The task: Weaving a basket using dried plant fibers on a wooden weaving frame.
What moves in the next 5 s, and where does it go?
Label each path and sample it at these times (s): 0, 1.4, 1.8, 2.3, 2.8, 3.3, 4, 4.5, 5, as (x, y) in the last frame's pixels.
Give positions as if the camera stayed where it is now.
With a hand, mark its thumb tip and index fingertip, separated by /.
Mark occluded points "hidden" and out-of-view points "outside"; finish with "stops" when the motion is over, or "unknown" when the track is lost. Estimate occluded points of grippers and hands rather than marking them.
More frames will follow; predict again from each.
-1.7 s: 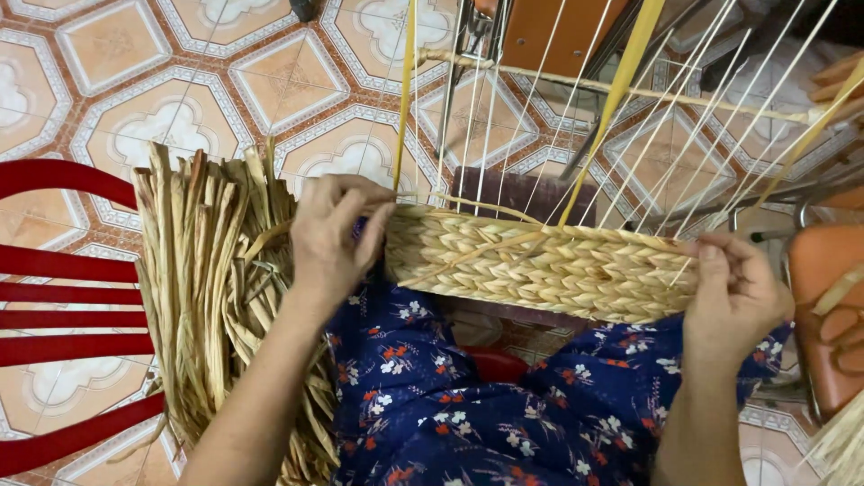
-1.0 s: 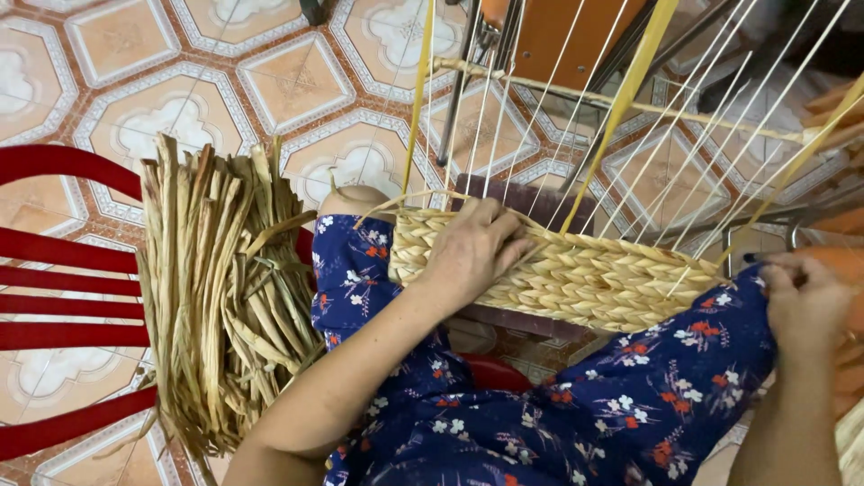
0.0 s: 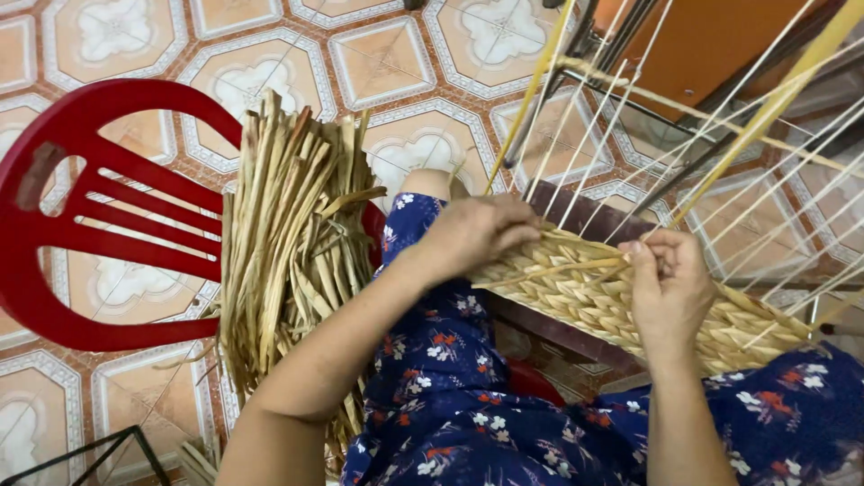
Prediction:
long dried fiber strand: (547, 273) (428, 248) (417, 242) (415, 250) (392, 259) (408, 269) (433, 284) (484, 153) (636, 116)
short thin dried fiber strand: hidden (473, 222) (489, 216) (492, 201) (473, 205) (496, 195) (453, 223) (474, 209) hidden
left hand: (539, 236)/(535, 229) (621, 251)/(620, 238) (621, 258)/(617, 243) (619, 296)/(589, 249) (657, 258)/(633, 222) (629, 253)/(618, 259) (566, 263)/(603, 228) (608, 225)/(591, 218) (599, 138)/(648, 144)
right hand: (641, 245)/(648, 241) (659, 270)/(665, 266) (650, 284)/(654, 281) (647, 233)/(651, 235) (617, 243)/(618, 243) (633, 234)/(627, 225) (640, 235)/(639, 217) (604, 228)/(605, 223) (612, 230)/(601, 220)

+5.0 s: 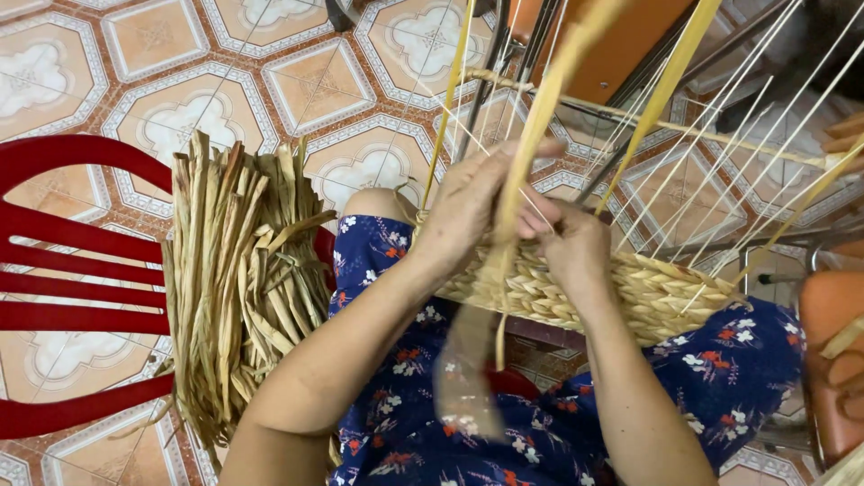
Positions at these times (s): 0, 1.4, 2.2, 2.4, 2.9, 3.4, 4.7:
long dried fiber strand: (533, 121) (345, 195) (359, 209) (353, 213) (346, 217) (408, 117) (340, 203)
short thin dried fiber strand: hidden hidden hidden (419, 160) (413, 181) hidden hidden
left hand: (504, 146)/(551, 144) (536, 257)/(506, 239) (526, 228)/(544, 211) (475, 217)/(476, 207) (470, 245)/(481, 217) (493, 215)/(486, 209) (462, 220)/(461, 208)
right hand: (544, 224)/(533, 217) (515, 213)/(513, 214) (522, 222)/(516, 219) (514, 229)/(508, 227) (540, 207)/(535, 201) (508, 207)/(506, 206) (508, 215)/(502, 204)

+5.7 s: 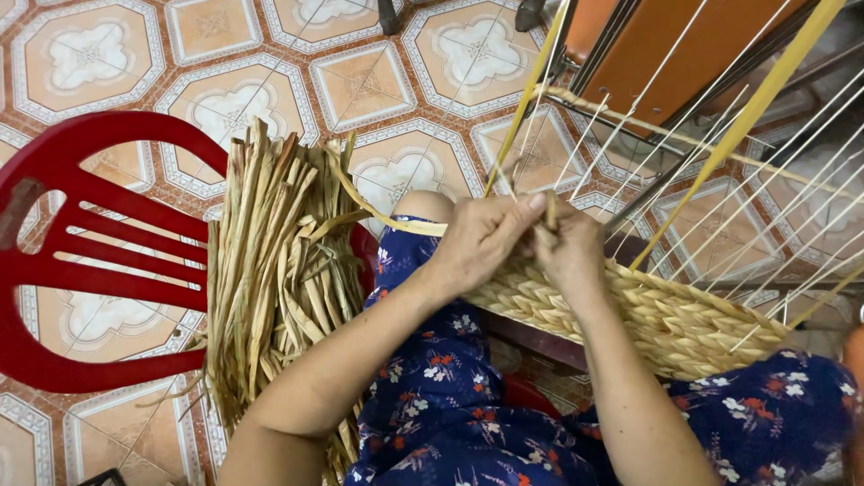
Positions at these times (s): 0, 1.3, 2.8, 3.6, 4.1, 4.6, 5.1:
woven basket panel with white ribs and frame: (621, 308) (601, 306) (617, 313) (617, 311) (616, 308) (611, 305) (609, 300)
long dried fiber strand: (391, 221) (395, 236) (360, 218) (390, 236) (377, 250) (459, 217) (332, 219)
wide dried fiber strand: hidden hidden (341, 245) (349, 217) (354, 210) (308, 204) (387, 207)
short thin dried fiber strand: hidden (459, 210) (453, 183) hidden hidden hidden hidden
left hand: (533, 197)/(541, 235) (292, 134)/(290, 139) (512, 235)/(512, 222) (511, 229)/(510, 220) (489, 244)/(494, 226) (475, 201)/(465, 173) (520, 190)/(514, 191)
right hand: (538, 219)/(527, 213) (527, 219)/(529, 218) (537, 247)/(540, 245) (528, 252)/(532, 254) (530, 212)/(534, 216) (499, 222)/(501, 215) (526, 210)/(524, 204)

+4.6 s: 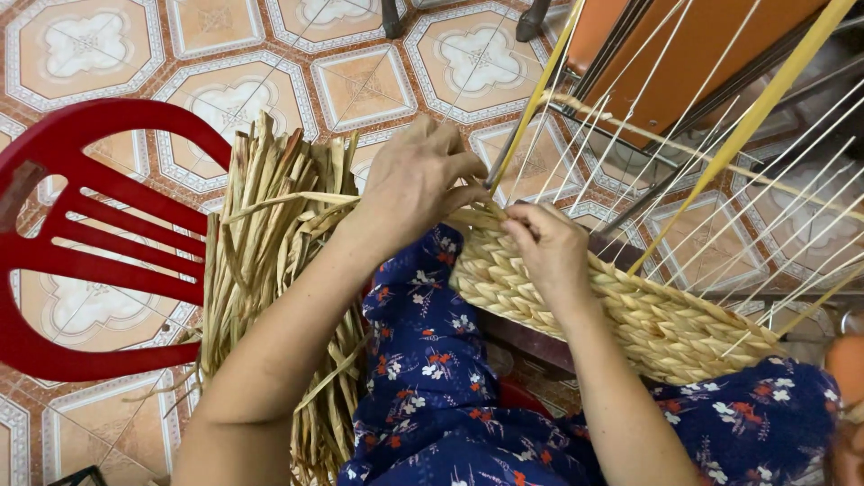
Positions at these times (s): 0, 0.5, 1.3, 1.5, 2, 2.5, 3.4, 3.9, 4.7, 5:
long dried fiber strand: (466, 216) (339, 213) (377, 183) (372, 175) (366, 182) (374, 176) (388, 205) (414, 234) (387, 192) (407, 176)
wide dried fiber strand: (317, 197) (393, 204) (321, 283) (325, 264) (343, 208) (400, 123) (499, 38) (400, 176) (379, 155) (370, 137)
left hand: (484, 199)/(475, 172) (525, 192)/(518, 193) (465, 206)/(457, 190) (471, 226)/(479, 208) (478, 213)/(471, 197) (539, 260)/(507, 236) (481, 169)/(490, 181) (350, 140)/(367, 144) (478, 222)/(474, 218) (467, 205)/(471, 207)
right hand: (504, 222)/(506, 216) (529, 212)/(527, 206) (516, 207)/(519, 205) (534, 204)/(531, 203) (503, 227)/(494, 208) (503, 209)/(513, 204) (505, 203)/(503, 194) (526, 207)/(520, 185) (478, 209)/(486, 199) (473, 192)/(469, 175)

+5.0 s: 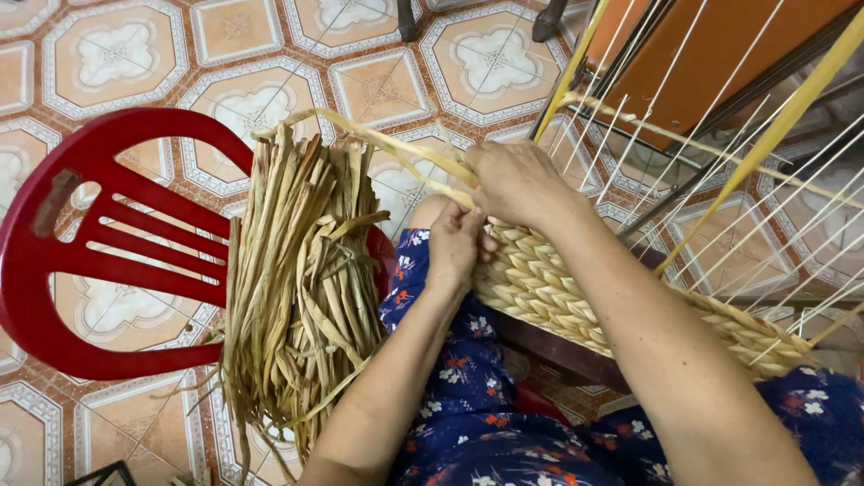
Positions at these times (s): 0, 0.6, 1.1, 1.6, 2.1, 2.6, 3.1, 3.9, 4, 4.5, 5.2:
woven basket panel with white ribs and frame: (635, 311) (638, 318) (639, 319) (637, 318) (640, 317) (648, 322) (641, 313) stops
long dried fiber strand: (421, 178) (422, 171) (532, 185) (578, 157) (526, 346) (549, 365) (547, 350) (522, 363) (529, 363) (533, 362) (723, 185)
wide dried fiber strand: (385, 140) (373, 152) (394, 161) (404, 204) (438, 240) (456, 261) (702, 266) (733, 275) (734, 301) (707, 311) (722, 315)
left hand: (481, 207)/(484, 209) (489, 216)/(488, 224) (500, 188)/(509, 211) (489, 222)/(495, 199) (522, 236)/(531, 217) (518, 226)/(522, 215) (526, 224)/(519, 213) (522, 223)/(534, 214) (523, 226)/(531, 220) (524, 214)/(539, 201) (547, 214)/(537, 198)
right hand: (487, 194)/(483, 177) (541, 214)/(550, 185) (529, 208)/(545, 177) (535, 262)/(531, 261) (511, 330)/(502, 329) (534, 252)/(531, 239) (583, 258)/(569, 248) (585, 240)/(583, 223) (571, 249)/(587, 216) (565, 257)/(578, 254) (589, 240)/(588, 233)

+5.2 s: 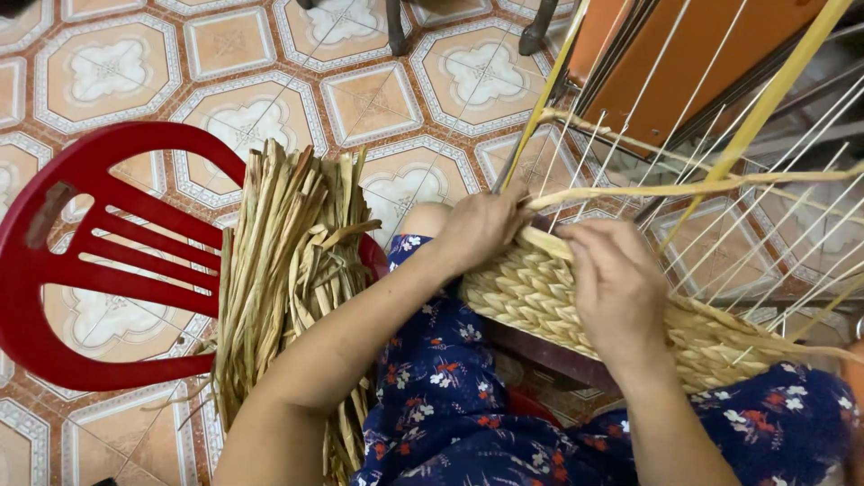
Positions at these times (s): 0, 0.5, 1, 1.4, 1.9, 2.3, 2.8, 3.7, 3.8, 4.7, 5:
long dried fiber strand: (695, 188) (719, 193) (715, 254) (712, 260) (727, 256) (714, 261) (721, 271) (552, 298) (561, 310) (736, 203) (615, 262)
wide dried fiber strand: (695, 311) (583, 307) (604, 328) (662, 361) (712, 289) (680, 226) (697, 318) (668, 329) (667, 331) (596, 315) (603, 320)
left hand: (531, 218)/(522, 203) (536, 214)/(534, 210) (530, 206)/(538, 203) (537, 205)/(533, 197) (546, 242)/(552, 240) (540, 227)/(536, 212) (552, 231)/(550, 234) (553, 216)/(549, 203) (553, 220)/(550, 212) (568, 229)/(561, 234) (578, 246)/(581, 244)
right hand: (570, 241)/(569, 235) (589, 233)/(573, 228) (588, 263)/(601, 270) (545, 276)/(565, 264) (567, 250)/(575, 243) (563, 231)/(565, 211) (583, 258)/(574, 238) (549, 304)/(558, 287) (565, 335)/(564, 297) (625, 253)/(611, 247) (618, 282)/(627, 261)

